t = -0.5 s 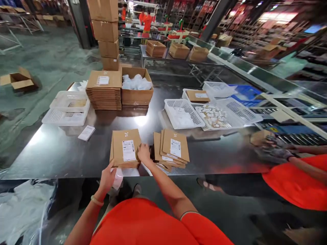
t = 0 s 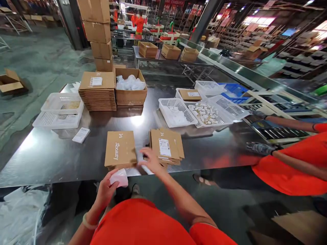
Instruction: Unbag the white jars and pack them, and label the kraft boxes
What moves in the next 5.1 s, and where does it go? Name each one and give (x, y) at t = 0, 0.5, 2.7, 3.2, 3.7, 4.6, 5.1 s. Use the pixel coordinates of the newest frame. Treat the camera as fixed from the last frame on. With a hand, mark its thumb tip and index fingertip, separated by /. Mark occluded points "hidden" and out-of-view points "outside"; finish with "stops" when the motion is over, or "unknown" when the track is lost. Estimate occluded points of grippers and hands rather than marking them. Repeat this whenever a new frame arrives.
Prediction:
stack of shipping labels: (119, 178) (108, 186) (115, 176) (110, 182) (122, 172) (115, 177) (120, 174)
flat kraft box: hidden hidden (121, 147) (121, 147) (121, 147) (122, 146) (166, 144)
white shipping label: hidden hidden hidden hidden (122, 162) (123, 149) (166, 148)
left hand: (119, 181)/(118, 170) (112, 185)/(109, 179) (113, 177)/(110, 167) (114, 183)/(111, 177) (125, 181)/(124, 176) (115, 167)/(113, 159) (120, 179)/(117, 167)
right hand: (140, 163)/(141, 156) (107, 183)/(109, 177) (121, 182)/(122, 179) (108, 177)/(111, 175) (123, 154)/(124, 156) (134, 146)/(136, 143) (145, 157)/(146, 153)

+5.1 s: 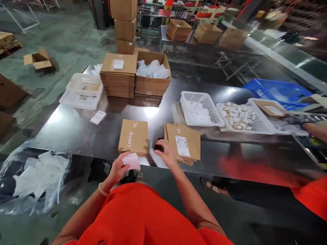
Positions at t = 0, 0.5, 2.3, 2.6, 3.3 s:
stack of shipping labels: (131, 161) (120, 169) (123, 166) (125, 162) (114, 167)
flat kraft box: (134, 135) (134, 135) (133, 137) (173, 134) (180, 142)
left hand: (131, 166)/(129, 153) (118, 163)/(117, 158) (126, 155)/(124, 146) (126, 157)/(126, 154) (109, 161)/(109, 155)
right hand: (158, 150)/(159, 146) (122, 163)/(121, 160) (146, 137)/(149, 134) (186, 140)/(186, 139) (118, 166)/(119, 161)

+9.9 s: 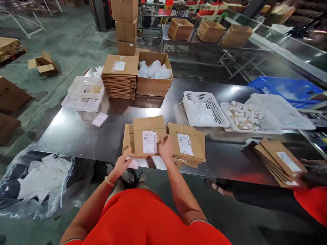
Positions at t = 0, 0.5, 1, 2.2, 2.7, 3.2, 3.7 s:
stack of shipping labels: (132, 163) (115, 163) (95, 172) (111, 163) (105, 180) (112, 170) (95, 173)
flat kraft box: (150, 135) (191, 144) stops
flat kraft box: hidden (137, 140) hidden (107, 139) (107, 139) (131, 136) (142, 135)
white shipping label: hidden hidden hidden (109, 151) (108, 143) (134, 140) (143, 137)
left hand: (132, 157)/(131, 150) (116, 163)/(116, 157) (97, 173)/(96, 165) (114, 169)/(115, 167) (104, 173)/(107, 175) (111, 162)/(112, 158) (88, 168)/(82, 163)
right hand: (164, 139)/(166, 137) (145, 142)/(149, 137) unknown

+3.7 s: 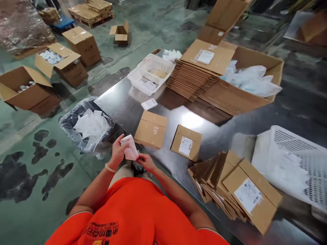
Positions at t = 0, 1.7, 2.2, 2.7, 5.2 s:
stack of shipping labels: (130, 148) (137, 149) (142, 151) (136, 156) (135, 152)
flat kraft box: (151, 129) (151, 129) (187, 140) (185, 143) hidden
left hand: (130, 141)/(124, 133) (139, 141)/(139, 135) (147, 156)/(146, 149) (134, 148)/(132, 146) (127, 141)/(126, 140)
right hand: (134, 159)/(136, 162) (160, 132)/(163, 128) (184, 145)/(185, 142) (139, 152)/(140, 152) (137, 156)/(140, 151)

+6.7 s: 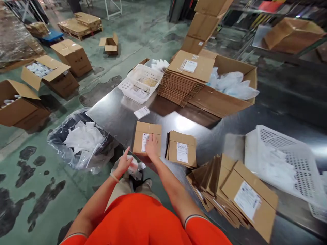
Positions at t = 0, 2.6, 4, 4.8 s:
stack of shipping labels: (132, 164) (141, 170) (135, 161) (124, 164)
flat kraft box: hidden (150, 137) (169, 141) (178, 146)
left hand: (134, 159)/(133, 151) (141, 168)/(142, 166) (137, 155)/(137, 153) (128, 163)/(126, 158)
right hand: (147, 141)/(148, 135) (148, 139)/(147, 136) (182, 146)/(180, 145) (126, 159)/(126, 157)

